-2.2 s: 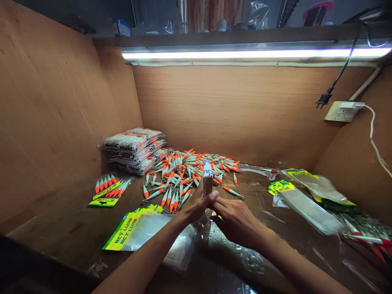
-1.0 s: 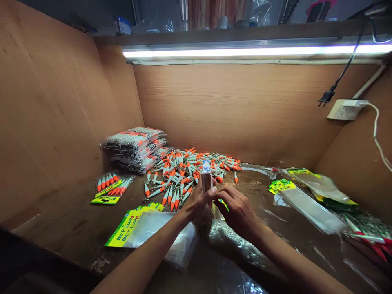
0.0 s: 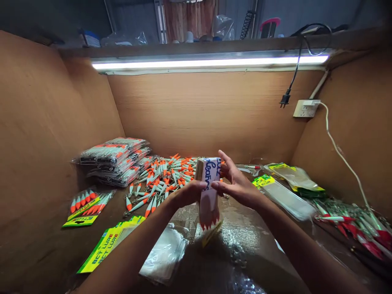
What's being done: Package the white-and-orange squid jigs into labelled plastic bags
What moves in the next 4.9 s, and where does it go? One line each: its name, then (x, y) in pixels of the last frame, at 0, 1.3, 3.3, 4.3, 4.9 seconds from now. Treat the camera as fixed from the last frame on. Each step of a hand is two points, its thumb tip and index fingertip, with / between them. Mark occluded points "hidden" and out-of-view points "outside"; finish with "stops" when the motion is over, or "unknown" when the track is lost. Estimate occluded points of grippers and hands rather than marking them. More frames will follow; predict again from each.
white cardboard sleeve with blue lettering: (209, 186) (208, 188) hidden (248, 198) (248, 198)
yellow-labelled plastic bag of squid jigs: (210, 220) (210, 223) (216, 206) (214, 238) (218, 240)
left hand: (208, 184)/(222, 184) (204, 220)/(222, 204) (223, 225)/(217, 191) (218, 219)/(232, 235) (223, 220)/(216, 222)

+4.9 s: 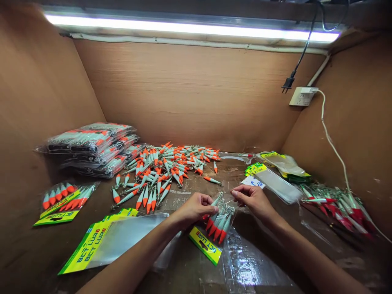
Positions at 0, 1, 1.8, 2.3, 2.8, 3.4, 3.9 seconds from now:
yellow-labelled plastic bag of squid jigs: (215, 229) (214, 231) (216, 223) (211, 237) (213, 238) (215, 236) (218, 239)
left hand: (220, 209)/(213, 211) (221, 216)/(217, 211) (223, 211)/(222, 206) (220, 201)/(220, 205) (217, 200)/(218, 203) (218, 198)/(218, 201) (220, 197)/(221, 201)
right hand: (232, 192)/(231, 195) (227, 202)/(223, 196) (234, 188)/(234, 177) (225, 202)/(223, 202) (226, 201)/(223, 201) (227, 203)/(224, 195) (229, 198)/(225, 184)

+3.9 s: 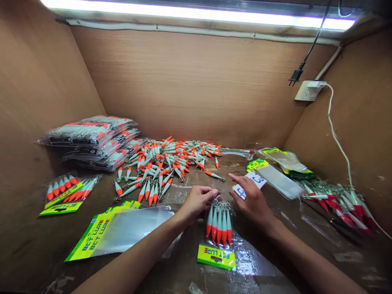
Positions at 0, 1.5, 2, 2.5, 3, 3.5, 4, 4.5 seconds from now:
yellow-labelled plastic bag of squid jigs: (219, 231) (221, 222) (217, 220) (220, 225) (224, 227) (227, 218) (225, 229) (222, 234)
left hand: (222, 191)/(222, 195) (217, 182)/(218, 182) (214, 182)/(215, 184) (218, 184)/(219, 186) (221, 193)/(223, 200) (228, 205)/(219, 207) (224, 193)/(221, 200) (224, 198)/(218, 207)
right hand: (230, 192)/(227, 178) (288, 185)/(279, 178) (269, 193)/(259, 184) (289, 203)/(289, 197) (233, 195)/(233, 197) (239, 191)/(237, 192) (234, 196)/(234, 199) (229, 202)/(231, 207)

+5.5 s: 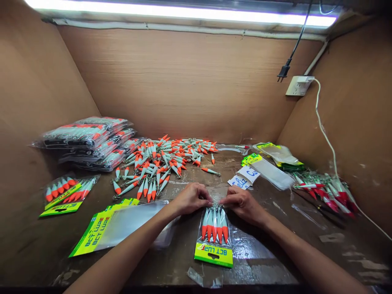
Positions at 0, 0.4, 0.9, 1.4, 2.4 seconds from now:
yellow-labelled plastic bag of squid jigs: (214, 233) (217, 240) (214, 240) (212, 255) (34, 190)
left hand: (213, 205)/(212, 204) (210, 228)/(215, 212) (206, 236)/(210, 213) (212, 246)/(204, 214) (153, 186)/(159, 175)
right hand: (226, 202)/(219, 205) (226, 208)/(218, 212) (250, 242)/(235, 234) (236, 201)/(232, 190) (243, 191)/(243, 184)

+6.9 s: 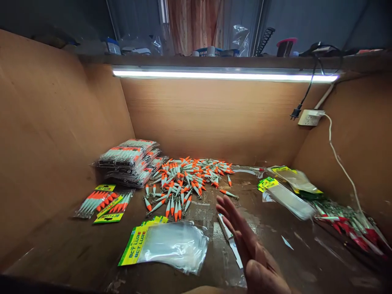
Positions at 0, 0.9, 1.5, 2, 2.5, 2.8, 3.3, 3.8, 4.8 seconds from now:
white cardboard sleeve with blue lettering: (229, 235) (229, 235) (240, 239) (225, 208) (218, 211) (223, 210) (216, 203) (213, 206) (217, 205)
white-and-orange squid jig: (228, 194) (228, 194) (237, 186) (240, 203) (232, 213) (227, 218) (219, 210) hidden hidden
white-and-orange squid jig: (229, 180) (229, 180) (229, 180) (229, 180) (229, 180) (229, 179) (230, 189) (222, 214) hidden
left hand: outside/(281, 242) (216, 258)/(227, 225) (231, 234)/(247, 218) (209, 217)/(217, 197) (212, 222)/(219, 201) (212, 221)/(219, 199) (207, 215)/(209, 194) (209, 218)/(213, 197) (209, 218)/(211, 196)
right hand: (246, 251)/(230, 203) (304, 224)/(268, 206) (238, 186)/(234, 179) (249, 204)/(245, 201) (227, 221)/(225, 225) (231, 180)/(232, 182) (235, 190)/(234, 190) (222, 211)/(220, 213) (226, 168)/(226, 169)

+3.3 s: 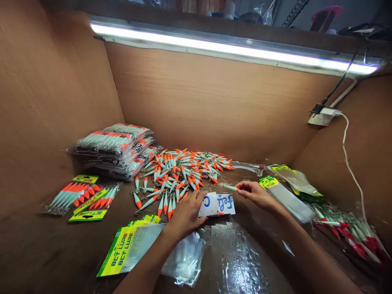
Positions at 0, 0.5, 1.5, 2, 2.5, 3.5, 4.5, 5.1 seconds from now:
white cardboard sleeve with blue lettering: (216, 204) (215, 208) (215, 208) (214, 205) (214, 208) (217, 206) (219, 215) (213, 219)
white-and-orange squid jig: (231, 188) (222, 216) hidden hidden hidden hidden hidden hidden
white-and-orange squid jig: hidden hidden (229, 161) (224, 205) hidden hidden hidden hidden
white-and-orange squid jig: hidden hidden hidden hidden (219, 174) (236, 184) hidden hidden
left hand: (205, 217)/(209, 193) (208, 220)/(212, 197) (207, 220)/(211, 195) (209, 219)/(211, 194) (207, 220)/(211, 196) (207, 219)/(209, 191) (214, 228)/(215, 204) (217, 227)/(216, 201)
right hand: (237, 190)/(235, 189) (222, 213)/(220, 215) (227, 164)/(227, 166) (226, 203)/(226, 204) (218, 175)/(219, 180) (241, 180)/(241, 180) (221, 181)/(219, 184) (190, 152)/(189, 151)

